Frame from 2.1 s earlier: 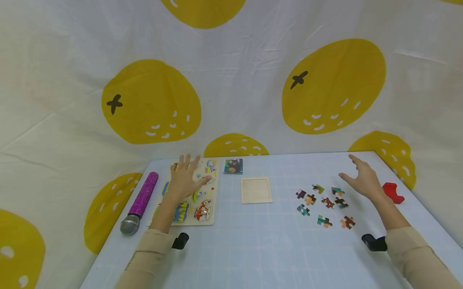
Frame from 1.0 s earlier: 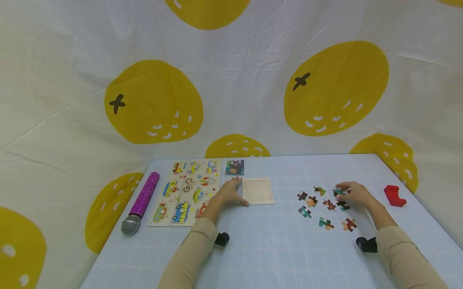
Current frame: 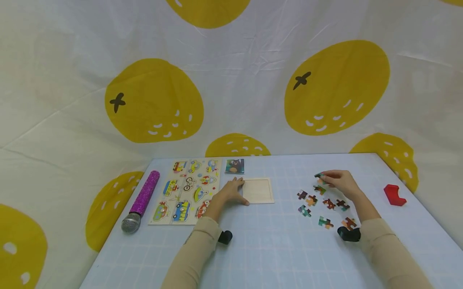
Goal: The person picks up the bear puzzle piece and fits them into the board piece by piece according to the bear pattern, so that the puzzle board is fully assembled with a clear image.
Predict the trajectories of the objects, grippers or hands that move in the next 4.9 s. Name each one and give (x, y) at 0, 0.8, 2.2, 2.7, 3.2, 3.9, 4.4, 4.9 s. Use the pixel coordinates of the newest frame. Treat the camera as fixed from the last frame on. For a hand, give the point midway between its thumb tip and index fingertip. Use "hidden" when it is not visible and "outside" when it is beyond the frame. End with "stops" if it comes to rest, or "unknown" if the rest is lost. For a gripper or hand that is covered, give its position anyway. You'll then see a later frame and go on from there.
teal and orange jigsaw piece: (319, 176) (288, 170) (257, 190) (254, 194) (249, 196) stops
right hand: (324, 176) (291, 167) (259, 191) (254, 194) (250, 198) (249, 203) (274, 188) (321, 185)

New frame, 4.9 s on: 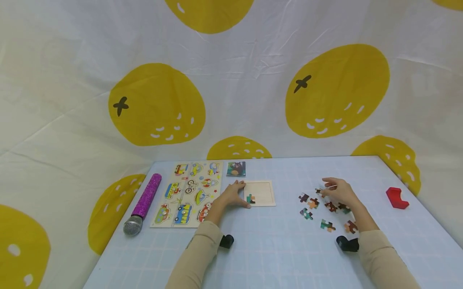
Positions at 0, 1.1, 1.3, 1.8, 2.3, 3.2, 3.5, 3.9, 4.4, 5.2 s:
yellow-green and brown jigsaw piece: (320, 192) (316, 175) (311, 173) (295, 173) (267, 176) (250, 182) (250, 184) stops
right hand: (323, 188) (322, 175) (315, 173) (300, 172) (267, 174) (247, 188) (246, 188) (247, 189) (248, 191) (326, 190)

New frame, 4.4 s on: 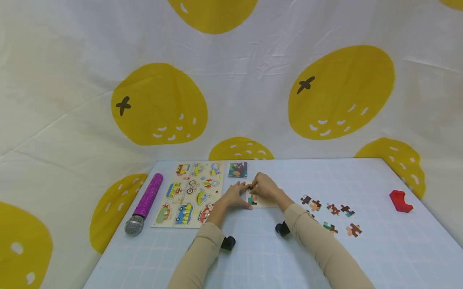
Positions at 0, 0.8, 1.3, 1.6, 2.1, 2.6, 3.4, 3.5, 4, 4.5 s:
dark brown and teal jigsaw piece: (347, 210) (347, 210) (347, 210) (347, 211) (345, 198) (329, 170) (306, 167) (303, 167) (288, 166) (280, 168)
right hand: (250, 192) (328, 192) (354, 210) (352, 215) (349, 201) (331, 170) (309, 165) (305, 164) (293, 164) (285, 167)

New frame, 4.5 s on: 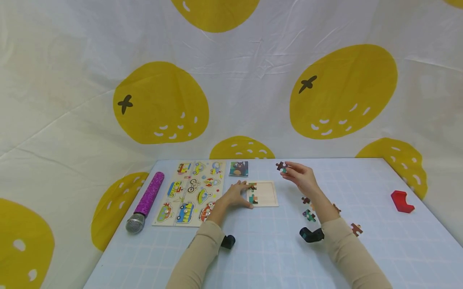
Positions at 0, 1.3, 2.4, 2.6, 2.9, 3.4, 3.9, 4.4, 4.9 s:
dark brown and teal jigsaw piece: (281, 167) (269, 190) stops
peach and brown jigsaw piece: hidden hidden (316, 205) (316, 204) (317, 202) (318, 197) (318, 195) (306, 165) (300, 158)
right hand: (286, 166) (271, 192) (313, 204) (312, 204) (315, 201) (317, 206) (315, 202) (310, 166) (304, 159)

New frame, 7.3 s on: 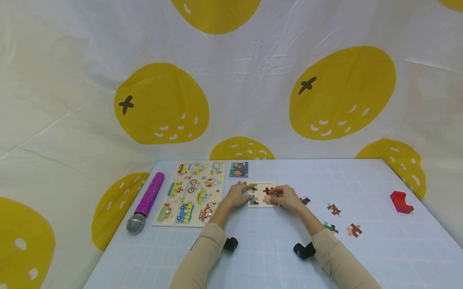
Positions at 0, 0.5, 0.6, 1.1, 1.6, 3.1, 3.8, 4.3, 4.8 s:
peach and brown jigsaw piece: (270, 198) (269, 179) (271, 173) (274, 164) (273, 164) (273, 164) (270, 180) (269, 185) (261, 196)
right hand: (270, 198) (274, 180) (276, 174) (280, 165) (279, 165) (280, 165) (274, 178) (273, 182) (264, 194)

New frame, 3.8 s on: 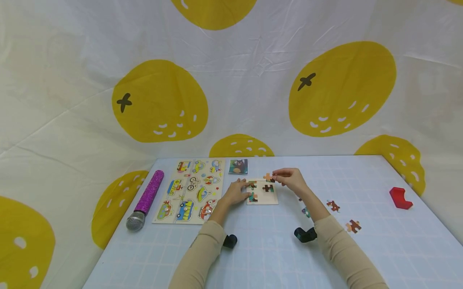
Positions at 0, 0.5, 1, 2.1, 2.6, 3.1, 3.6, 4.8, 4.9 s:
peach and brown jigsaw piece: (269, 177) (268, 182) (261, 194) (259, 195) stops
left hand: (251, 190) (250, 190) (250, 190) (251, 190) (251, 190) (250, 190) (250, 190) (253, 200) (253, 198)
right hand: (274, 175) (272, 179) (263, 191) (260, 193) stops

